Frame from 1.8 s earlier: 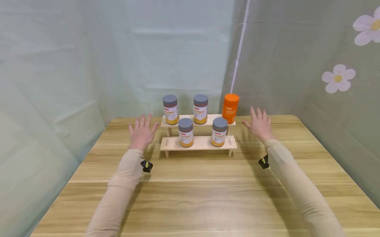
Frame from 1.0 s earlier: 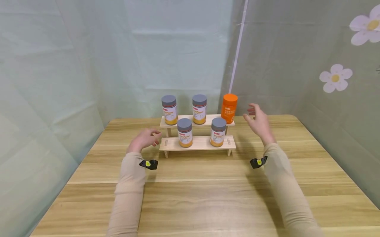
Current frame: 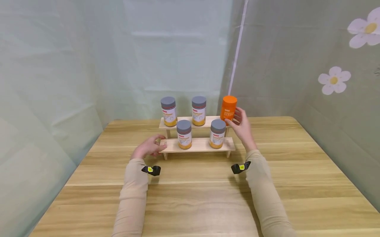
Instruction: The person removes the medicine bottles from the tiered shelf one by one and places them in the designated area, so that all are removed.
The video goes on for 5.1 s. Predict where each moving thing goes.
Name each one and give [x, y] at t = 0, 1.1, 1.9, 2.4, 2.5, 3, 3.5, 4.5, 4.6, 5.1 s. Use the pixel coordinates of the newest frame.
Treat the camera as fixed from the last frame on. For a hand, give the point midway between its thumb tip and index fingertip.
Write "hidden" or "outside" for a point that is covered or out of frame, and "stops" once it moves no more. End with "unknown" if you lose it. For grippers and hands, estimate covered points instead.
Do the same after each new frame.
orange medicine bottle: [229, 110] [236, 108] [252, 114] [249, 119] [248, 121] [246, 126] [244, 128] stops
right hand: [225, 113] [231, 111] [247, 116] [245, 122] [243, 123] [241, 127] [239, 130] [241, 131] [241, 129] [245, 119]

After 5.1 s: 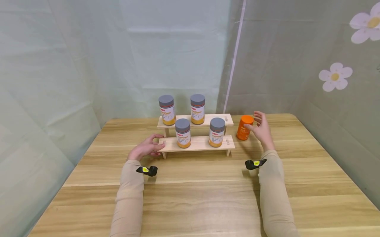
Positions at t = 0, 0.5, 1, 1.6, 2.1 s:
right hand: [245, 118] [246, 112] [240, 108] [224, 110] [215, 106]

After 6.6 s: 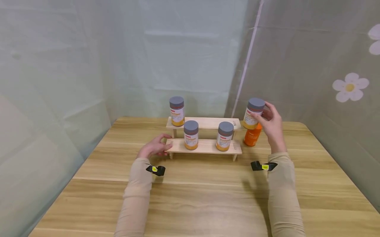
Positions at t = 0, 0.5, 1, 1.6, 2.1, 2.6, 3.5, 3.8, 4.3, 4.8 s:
gray-capped medicine bottle with white and yellow label: [254, 114] [266, 112] [279, 115] [281, 120] [277, 126] [274, 133] stops
right hand: [252, 106] [263, 106] [277, 109] [278, 114] [274, 120] [271, 126] [273, 129] [272, 129] [272, 129] [276, 123]

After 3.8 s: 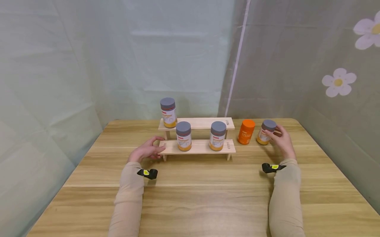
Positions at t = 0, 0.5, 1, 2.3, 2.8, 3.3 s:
right hand: [265, 127] [265, 127] [269, 120] [233, 111] [221, 105] [203, 103]

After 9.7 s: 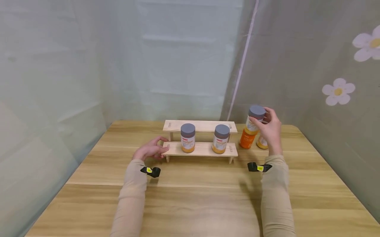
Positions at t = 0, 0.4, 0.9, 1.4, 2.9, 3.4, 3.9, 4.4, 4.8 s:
gray-capped medicine bottle with white and yellow label: [255, 120] [266, 122] [284, 124] [288, 131] [290, 142] [288, 140] stops
right hand: [252, 112] [264, 113] [281, 116] [286, 123] [290, 137] [288, 135] [285, 135] [289, 127] [276, 121]

